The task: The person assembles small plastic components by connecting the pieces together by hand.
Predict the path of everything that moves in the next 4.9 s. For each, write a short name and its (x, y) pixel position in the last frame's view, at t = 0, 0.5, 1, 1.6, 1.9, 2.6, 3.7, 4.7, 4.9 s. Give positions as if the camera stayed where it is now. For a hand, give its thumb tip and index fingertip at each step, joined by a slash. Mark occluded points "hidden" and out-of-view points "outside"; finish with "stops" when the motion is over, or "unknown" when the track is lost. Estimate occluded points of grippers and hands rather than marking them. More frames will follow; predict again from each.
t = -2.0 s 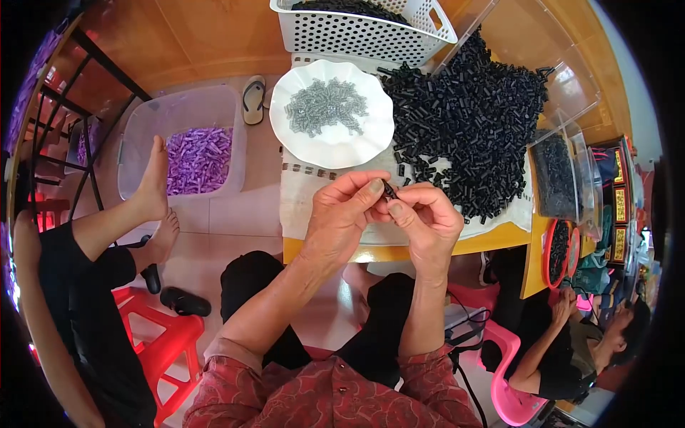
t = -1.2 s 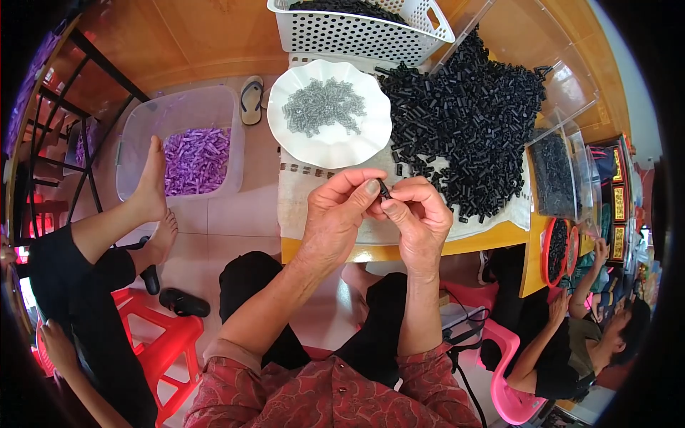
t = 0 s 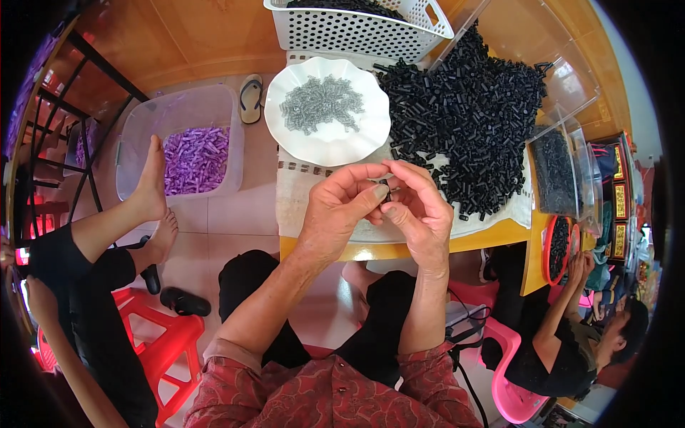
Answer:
left hand: (376, 186)/(383, 169) (378, 193)/(373, 158) (379, 189)/(382, 165) (383, 197)/(386, 168) (395, 222)/(396, 170) (389, 219)/(393, 175) (356, 126)/(357, 114) (368, 176)/(369, 168) (372, 191)/(377, 184)
right hand: (384, 206)/(393, 166) (379, 209)/(384, 175) (382, 210)/(388, 173) (385, 210)/(392, 175) (389, 210)/(397, 181) (389, 205)/(397, 180) (428, 175)/(425, 169) (423, 178)/(428, 170) (411, 183)/(415, 176)

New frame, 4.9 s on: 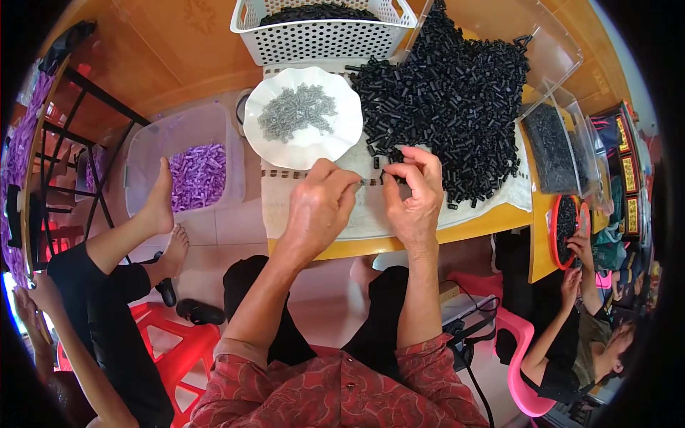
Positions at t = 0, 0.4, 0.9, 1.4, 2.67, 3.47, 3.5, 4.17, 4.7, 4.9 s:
left hand: (350, 188)/(354, 182) (355, 190)/(354, 191) (330, 187)/(331, 182) (343, 199)/(343, 187) (342, 186)/(343, 181) (334, 179)/(337, 171) stops
right hand: (390, 177)/(392, 169) (394, 177)/(396, 167) (397, 178)/(398, 169) (379, 189)/(378, 181) (399, 175)/(400, 165) (420, 172)/(420, 164) (420, 173)/(421, 164) (405, 171)/(409, 158) (393, 189)/(395, 172) (395, 187)/(395, 176)

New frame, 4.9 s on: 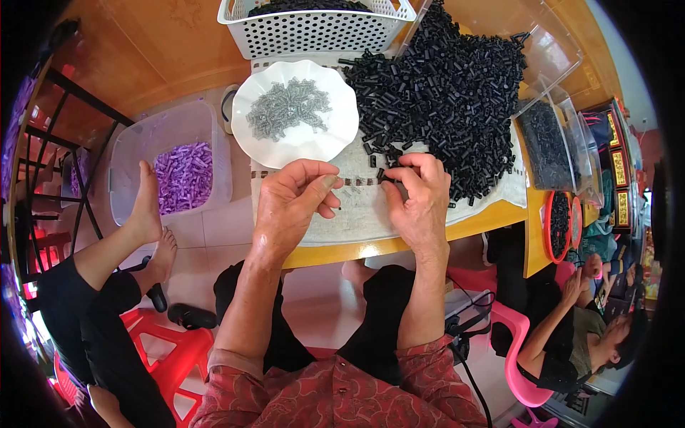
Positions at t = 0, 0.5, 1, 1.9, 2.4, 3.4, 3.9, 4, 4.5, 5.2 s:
black plastic tube piece: (380, 174) (380, 176) (372, 186) (360, 189) (359, 190) (349, 182) (353, 185) (353, 185) (346, 174) (344, 173)
left hand: (332, 178)/(335, 172) (337, 180)/(344, 176) (338, 180)/(345, 177) (348, 186)/(356, 181) (349, 185)/(357, 179) (337, 174)/(349, 167) (343, 181)/(354, 169) (341, 180)/(353, 166) (333, 175)/(345, 161) (332, 177)/(342, 163)
right hand: (392, 187)/(394, 175) (386, 188)/(388, 175) (376, 197)/(380, 181) (361, 199)/(368, 188) (365, 191)/(365, 190) (364, 193)/(366, 192) (363, 196)/(369, 195) (365, 194)/(370, 194) (417, 166)/(417, 166) (408, 174)/(407, 167)

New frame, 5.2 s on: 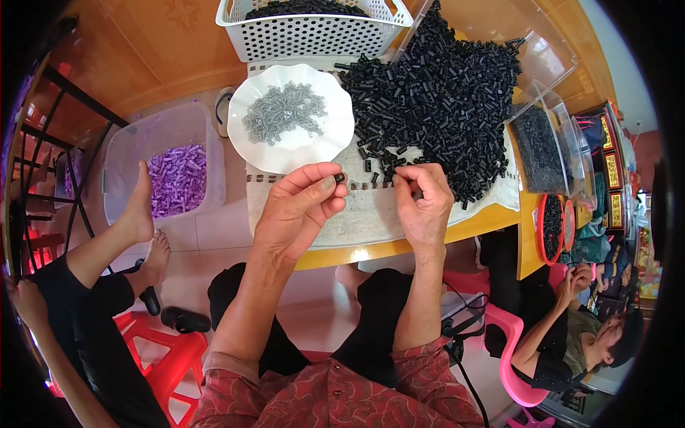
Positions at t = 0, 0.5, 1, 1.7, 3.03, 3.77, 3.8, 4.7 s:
black plastic tube piece: (339, 178) (344, 180) (344, 181) (353, 187) (352, 193) (355, 196) (355, 196) (355, 205)
left hand: (327, 181)/(337, 168) (335, 188)/(343, 167) (332, 182)/(345, 168) (343, 189)/(353, 175) (348, 198)/(356, 185) (351, 202)/(357, 190) (350, 202)/(357, 190) (346, 207)/(357, 198)
right hand: (401, 179)/(401, 172) (383, 184)/(382, 173) (370, 196)/(377, 181) (366, 198)/(372, 185) (369, 205)/(373, 194) (368, 205)/(371, 196) (367, 205)/(371, 196) (365, 211)/(367, 204)

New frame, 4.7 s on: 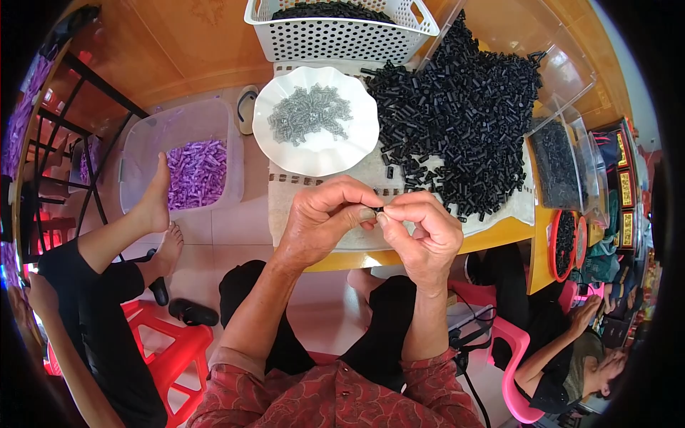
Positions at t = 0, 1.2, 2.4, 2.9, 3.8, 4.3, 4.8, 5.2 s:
black plastic tube piece: (377, 210) (374, 198) (376, 198) (374, 195) (377, 201) (390, 198) stops
left hand: (368, 212)/(379, 204) (362, 196)/(373, 179) (363, 199)/(373, 180) (360, 195)/(371, 178) (367, 198)/(374, 165) (384, 230)/(390, 175) (382, 231)/(382, 181) (384, 228)/(383, 179)
right hand: (386, 217)/(390, 209) (378, 215)/(389, 205) (384, 209)/(390, 206) (377, 207)/(388, 204) (368, 216)/(383, 185) (380, 216)/(398, 184) stops

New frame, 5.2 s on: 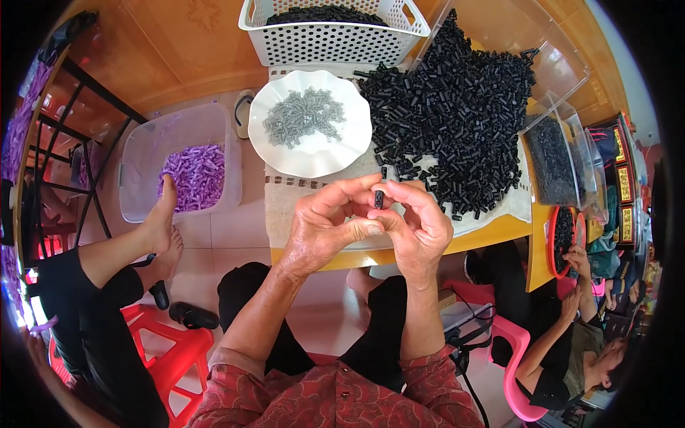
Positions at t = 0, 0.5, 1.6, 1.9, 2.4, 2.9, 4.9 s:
black plastic tube piece: (379, 199) (350, 179) hidden hidden hidden hidden hidden
black plastic tube piece: (383, 172) (383, 172) (383, 172) (383, 172) (375, 178) hidden (360, 195)
left hand: (378, 227)/(376, 178) (355, 190)/(356, 163) (342, 140)/(338, 128) (346, 179)/(349, 168) (345, 188)/(350, 175) (334, 180)/(342, 168) (351, 196)/(362, 182)
right hand: (372, 213)/(390, 188) (371, 207)/(382, 177) (401, 181)/(409, 174) (384, 182)/(395, 177) (382, 187)/(388, 180) (390, 192)/(394, 185) (373, 198)/(378, 196)

